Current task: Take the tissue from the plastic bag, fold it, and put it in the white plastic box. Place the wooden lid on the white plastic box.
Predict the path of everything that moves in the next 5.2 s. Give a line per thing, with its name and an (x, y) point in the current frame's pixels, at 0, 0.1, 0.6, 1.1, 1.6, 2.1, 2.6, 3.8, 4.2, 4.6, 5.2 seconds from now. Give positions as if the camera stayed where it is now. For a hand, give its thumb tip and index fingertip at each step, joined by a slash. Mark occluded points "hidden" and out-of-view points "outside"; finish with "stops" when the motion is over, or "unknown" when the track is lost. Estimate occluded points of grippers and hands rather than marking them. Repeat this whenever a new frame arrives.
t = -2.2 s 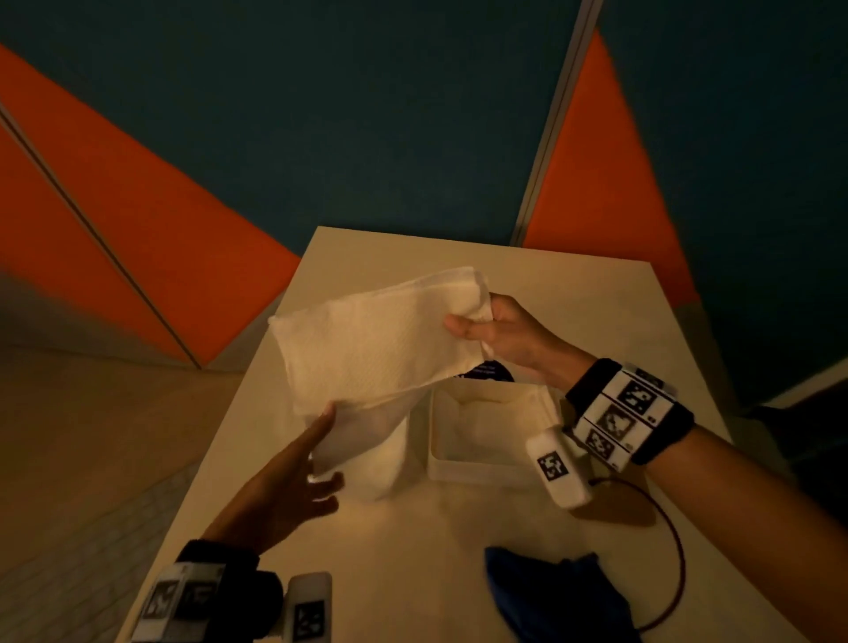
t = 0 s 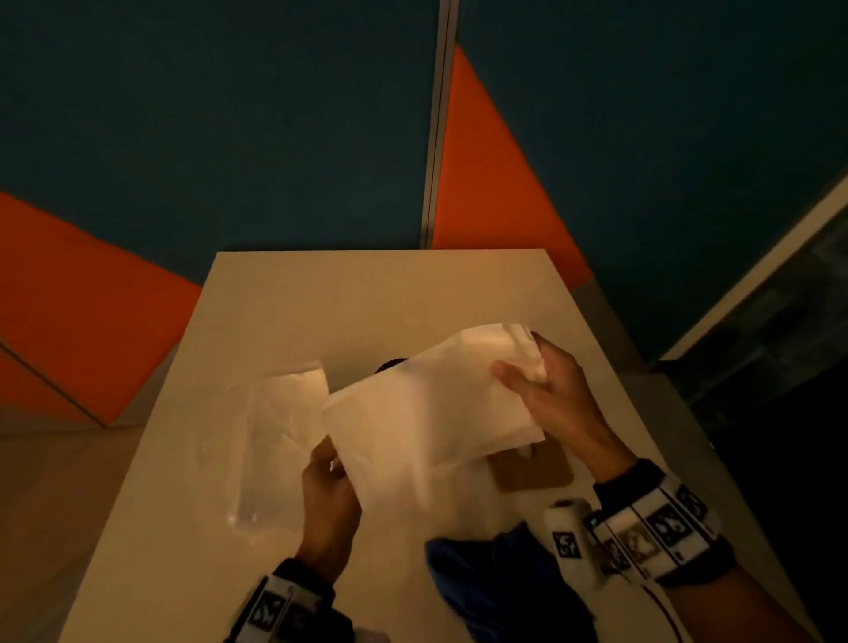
white tissue stack: (435, 408) (438, 404) (417, 404) (423, 406) (420, 422) (422, 424) (419, 427) (425, 422) stops
slotted wooden lid: (530, 464) (530, 464) (530, 464) (530, 464) (530, 464) (530, 464) (530, 464) (551, 393) (435, 426) stops
left hand: (383, 453)/(382, 452) (383, 445)/(388, 433) (378, 414)/(354, 357) (386, 418)/(385, 393) (388, 452)/(392, 399) (377, 452)/(374, 402) (367, 444)/(368, 412) (355, 429)/(359, 449) (342, 393)/(351, 419) (357, 427)/(356, 419) (361, 423)/(360, 435)
right hand: (494, 361)/(502, 333) (493, 353)/(503, 328) (461, 389)/(474, 364) (463, 397)/(463, 376) (459, 415)/(442, 388) (475, 438)/(453, 399) (466, 422)/(451, 398) (524, 415)/(539, 404) (459, 467)/(442, 419) (456, 466)/(438, 421) (456, 473)/(438, 425)

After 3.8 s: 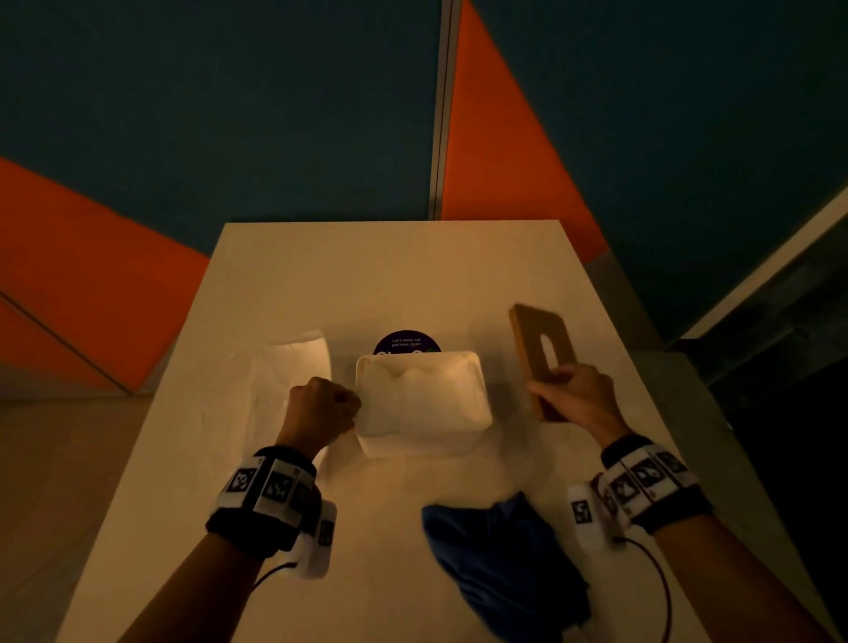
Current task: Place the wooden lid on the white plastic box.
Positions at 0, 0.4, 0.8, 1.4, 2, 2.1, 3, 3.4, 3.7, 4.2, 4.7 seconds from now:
white tissue stack: (421, 398) (421, 398) (421, 398) (421, 398) (421, 398) (421, 398) (421, 398) hidden hidden hidden (437, 387)
slotted wooden lid: (545, 361) (419, 390) (411, 390) (414, 391) (425, 389) (425, 388) (429, 387) (438, 384) (421, 371) (427, 381) (430, 392)
left hand: (352, 396)/(357, 416) (338, 360)/(348, 386) (353, 394)/(354, 386) (358, 391)/(358, 402) (384, 435)/(377, 389) (379, 437)/(378, 397) (381, 448)/(396, 359) (427, 406)/(430, 366) (462, 409)/(452, 385) (459, 390)/(434, 390) (434, 394)/(440, 372)
right hand: (524, 386)/(541, 376) (454, 435)/(440, 388) (451, 434)/(436, 390) (451, 441)/(436, 394) (461, 410)/(475, 366) (461, 424)/(472, 368) (467, 441)/(446, 343) stops

